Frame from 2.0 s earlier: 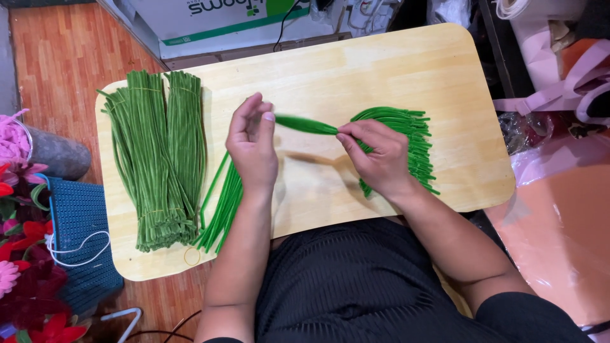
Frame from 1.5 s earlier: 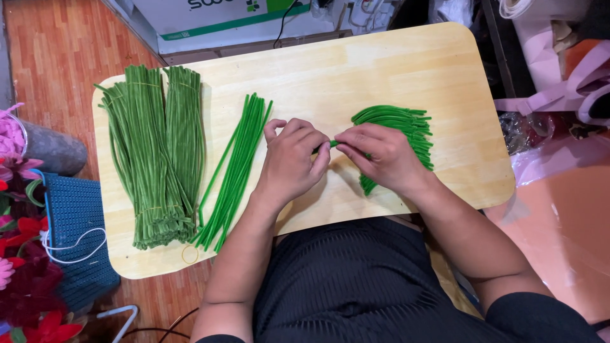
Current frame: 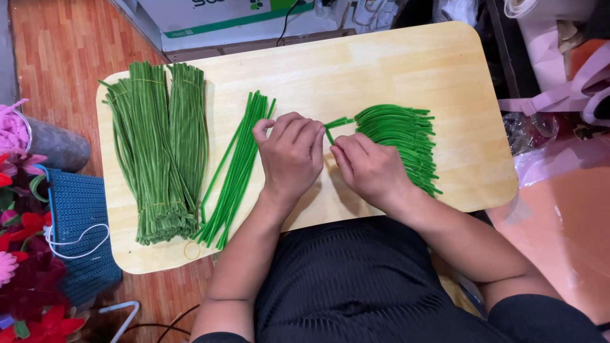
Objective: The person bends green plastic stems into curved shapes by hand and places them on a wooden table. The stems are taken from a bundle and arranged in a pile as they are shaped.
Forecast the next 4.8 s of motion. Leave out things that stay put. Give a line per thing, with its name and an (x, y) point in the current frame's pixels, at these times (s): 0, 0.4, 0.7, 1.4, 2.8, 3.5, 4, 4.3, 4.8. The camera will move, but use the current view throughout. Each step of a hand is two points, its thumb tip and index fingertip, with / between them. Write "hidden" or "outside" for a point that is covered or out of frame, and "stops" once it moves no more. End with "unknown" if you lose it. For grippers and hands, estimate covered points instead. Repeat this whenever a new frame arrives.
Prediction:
green pipe-cleaner leaf: (326, 127) (342, 139) (334, 129) (329, 128) (334, 142) (323, 89) (308, 117) (297, 119) (334, 116)
left hand: (321, 126)/(322, 129) (336, 138)/(336, 144) (329, 130)/(328, 133) (320, 132)/(321, 135) (332, 138)/(331, 141) (332, 134)/(328, 128) (337, 142)/(338, 128) (326, 127)/(326, 121) (247, 113)/(245, 95)
right hand: (335, 148)/(336, 145) (344, 134)/(340, 140) (340, 143)/(342, 143) (332, 137)/(336, 142) (349, 141)/(349, 141) (346, 126)/(344, 123) (330, 145)/(327, 154) (329, 148)/(326, 164) (358, 146)/(353, 163)

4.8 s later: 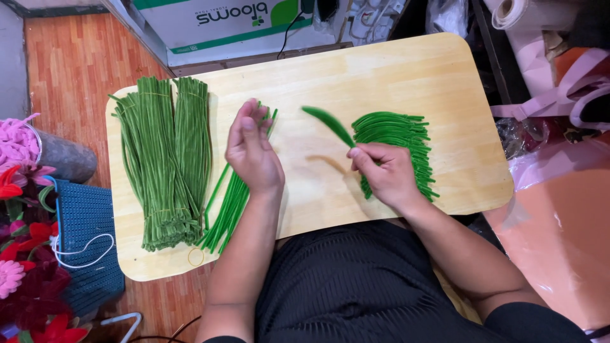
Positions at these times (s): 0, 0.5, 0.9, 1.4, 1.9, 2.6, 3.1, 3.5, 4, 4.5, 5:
green pipe-cleaner leaf: (331, 123) (318, 130) (376, 89) (380, 107) hidden hidden (381, 107) stops
green pipe-cleaner stem: hidden hidden hidden hidden hidden (263, 165) (324, 128) (337, 153) (328, 197) (325, 196) (290, 152)
left hand: (248, 120)/(246, 104) (332, 141)/(324, 120) (340, 145)/(330, 125) (347, 154)/(345, 142) (343, 159)/(337, 146) (335, 152)/(332, 134) (282, 122)/(295, 101) (246, 117)/(272, 115) (315, 130)/(325, 125) (316, 134)/(327, 128) (249, 117)/(260, 116)
right hand: (354, 150)/(350, 167) (348, 146)/(342, 157) (405, 99)/(402, 92) (396, 110)/(388, 100) (300, 117)/(290, 109) (304, 115)/(297, 108) (407, 122)/(406, 116) (416, 139)/(422, 131) (333, 137)/(345, 118) (325, 136)/(340, 131) (309, 191)/(310, 166)

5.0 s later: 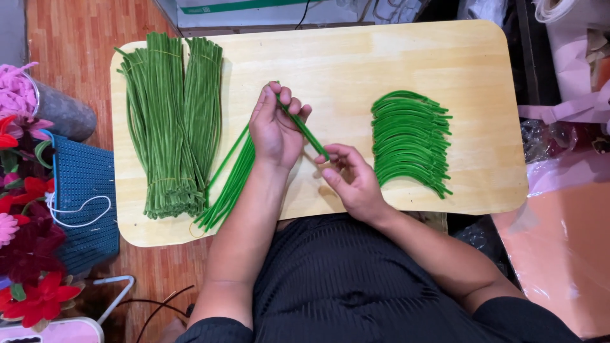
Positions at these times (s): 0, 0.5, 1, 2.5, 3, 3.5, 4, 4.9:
green pipe-cleaner stem: (305, 131) (302, 139) (307, 123) (320, 134) (309, 113) (314, 130) stops
green pipe-cleaner stem: hidden hidden hidden (277, 76) (436, 102) (343, 149) (342, 151) (331, 116)
left hand: (266, 87)/(278, 87) (263, 86)/(274, 90) (269, 86)/(272, 77) (314, 102)/(315, 92) (306, 100)/(300, 99) (304, 102)/(301, 92) (305, 100)/(300, 94) (311, 100)/(320, 96)
right hand: (321, 174)/(325, 147) (314, 155)/(305, 153) (336, 143)/(332, 134) (285, 103)/(283, 93) (416, 113)/(408, 124) (350, 161)/(360, 179) (348, 161)/(354, 179) (342, 140)/(338, 145)

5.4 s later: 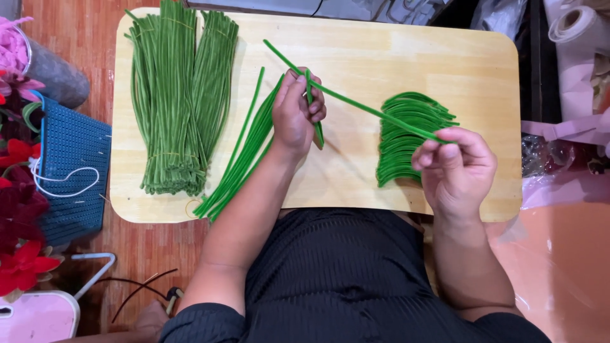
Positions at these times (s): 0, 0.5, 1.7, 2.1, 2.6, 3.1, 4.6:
green pipe-cleaner stem: (314, 112) (350, 114) (366, 119) (350, 120) (350, 113) (350, 110) (381, 156)
green pipe-cleaner stem: (357, 105) (371, 149) (371, 148) (395, 90) (407, 79) (413, 80) (428, 128)
left hand: (302, 75)/(309, 78) (346, 108)/(350, 114) (360, 117)/(363, 123) (361, 119)/(361, 109) (361, 112)/(363, 108) (366, 110)/(364, 105) (377, 162)/(387, 154)
right hand: (447, 145)/(442, 134) (410, 77)/(399, 65) (373, 59)/(382, 42) (456, 15)/(472, 3) (478, 18)/(497, 15) (490, 30)/(513, 34) (414, 152)/(392, 153)

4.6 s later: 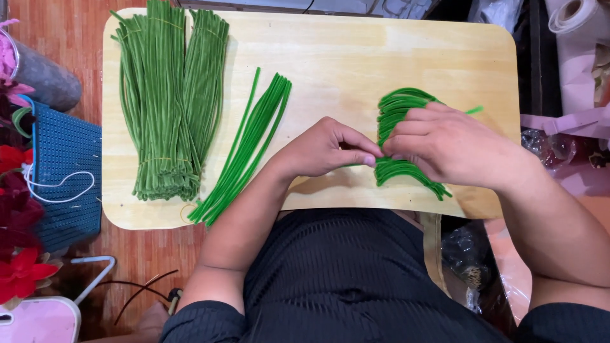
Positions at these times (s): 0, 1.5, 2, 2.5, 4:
green pipe-cleaner stem: (377, 157) (299, 130) (336, 113) (342, 95) (378, 64)
green pipe-cleaner stem: (424, 129) (337, 173) (351, 185) (360, 167) (385, 134)
left hand: (373, 164)/(383, 155) (379, 139)/(378, 137) (372, 130)/(371, 141) (371, 120)/(380, 118) (366, 121)/(364, 126)
right hand: (411, 153)/(389, 154) (392, 140)/(390, 137) (384, 134)/(382, 134) (385, 119)/(381, 125) (385, 106)/(369, 98)

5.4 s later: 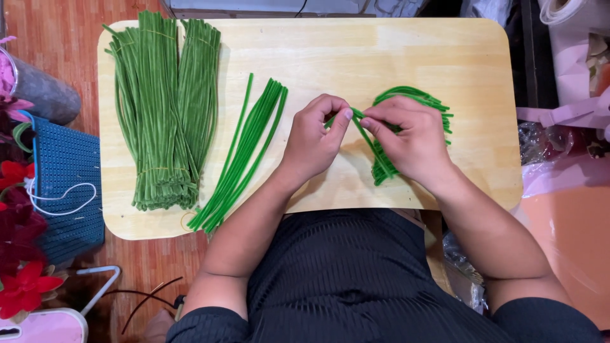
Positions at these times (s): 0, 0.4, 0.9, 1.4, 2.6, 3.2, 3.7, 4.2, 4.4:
green pipe-cleaner stem: (368, 139) (367, 139) (366, 143) (362, 151) (352, 129) (353, 145) (354, 137) (355, 134) (355, 132)
green pipe-cleaner stem: (374, 145) (373, 144) (372, 145) (373, 157) (355, 132) (357, 146) (357, 138) (359, 134) (359, 133)
left hand: (348, 109)/(349, 115) (347, 104)/(351, 104) (355, 117)/(353, 108) (353, 116)/(352, 111) (338, 100)/(339, 93) (333, 114)/(342, 118) (331, 103)/(341, 108) (342, 104)/(341, 95) (340, 103)/(336, 93)
right hand: (363, 117)/(360, 114) (360, 117)/(358, 112) (359, 119)/(356, 116) (356, 131)/(353, 123) (353, 138)/(349, 135) (361, 156)/(354, 158) (359, 150)/(353, 147) (355, 141)/(352, 136) (355, 141)/(354, 135)

